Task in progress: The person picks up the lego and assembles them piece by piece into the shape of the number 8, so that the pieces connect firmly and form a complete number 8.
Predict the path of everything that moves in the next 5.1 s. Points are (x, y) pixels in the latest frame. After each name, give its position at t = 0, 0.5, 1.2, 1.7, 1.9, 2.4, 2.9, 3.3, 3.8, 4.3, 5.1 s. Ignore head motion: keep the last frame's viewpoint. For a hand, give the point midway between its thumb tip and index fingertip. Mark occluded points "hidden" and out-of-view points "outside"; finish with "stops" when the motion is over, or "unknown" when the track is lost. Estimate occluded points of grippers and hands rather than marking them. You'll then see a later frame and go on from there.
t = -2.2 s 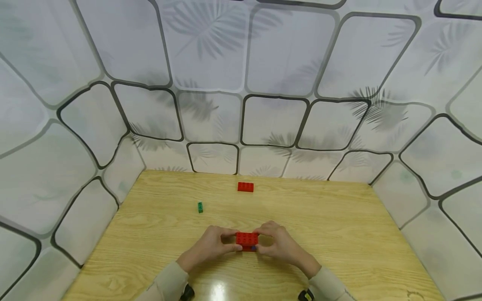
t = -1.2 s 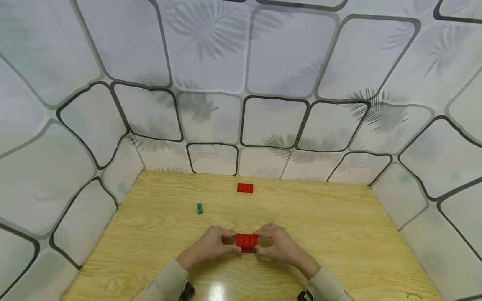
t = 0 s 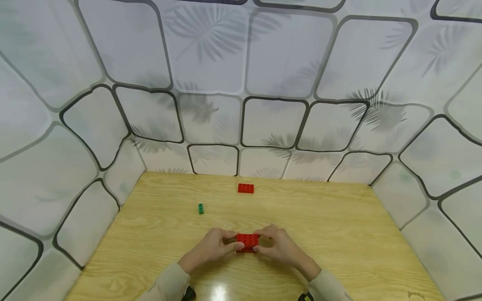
small blue lego brick: hidden hidden (212, 236) (212, 235) (212, 234) (212, 235) (212, 236) (212, 236) (213, 236) (217, 232) (230, 229)
left hand: (241, 238) (237, 230) (216, 225) (213, 229) (213, 229) (214, 234) (213, 237) (214, 238) (215, 238) (220, 233) (232, 232)

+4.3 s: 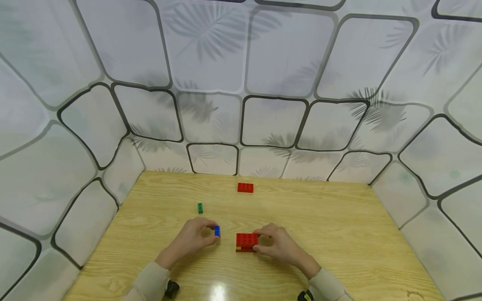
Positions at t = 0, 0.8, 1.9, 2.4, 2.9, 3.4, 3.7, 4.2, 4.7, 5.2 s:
small blue lego brick: (217, 232) (229, 228) (236, 233) (239, 233) (248, 234) (255, 235) stops
left hand: (220, 233) (232, 231) (238, 236) (241, 236) (251, 238) (258, 239) stops

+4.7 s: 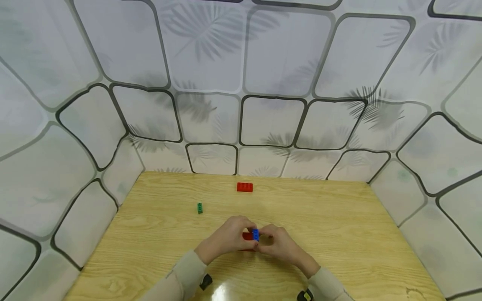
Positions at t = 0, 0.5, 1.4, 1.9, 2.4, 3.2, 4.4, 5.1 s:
left hand: (258, 240) (258, 238) (258, 239) (257, 238) (246, 227) (213, 208) (203, 207) (202, 207)

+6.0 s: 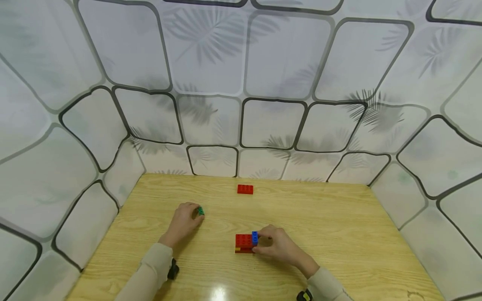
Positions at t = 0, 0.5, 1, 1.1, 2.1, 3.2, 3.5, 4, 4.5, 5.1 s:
small green lego brick: (200, 211) (208, 211) (220, 215) (224, 219) (236, 234) stops
left hand: (203, 212) (210, 212) (223, 218) (226, 221) (239, 236) stops

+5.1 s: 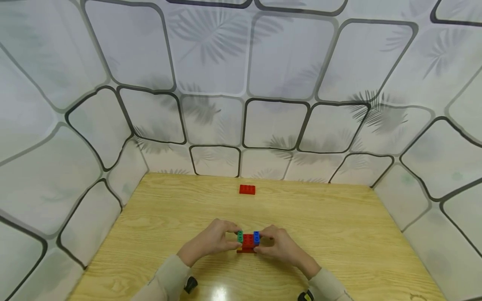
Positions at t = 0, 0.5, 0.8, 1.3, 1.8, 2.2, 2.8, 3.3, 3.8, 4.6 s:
left hand: (242, 238) (242, 239) (239, 233) (230, 206) (235, 192) (239, 191) (242, 191) (244, 190) (240, 189) (242, 198)

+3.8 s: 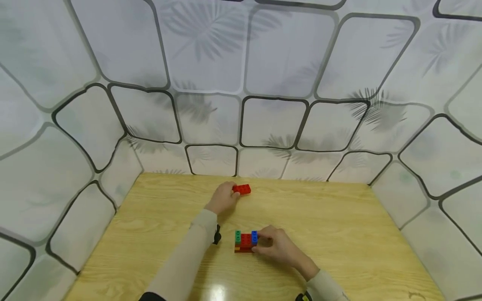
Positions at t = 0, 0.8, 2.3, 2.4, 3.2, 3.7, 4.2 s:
long red lego brick: (242, 190) (242, 198) (246, 233) stops
left hand: (238, 189) (239, 199) (241, 235) stops

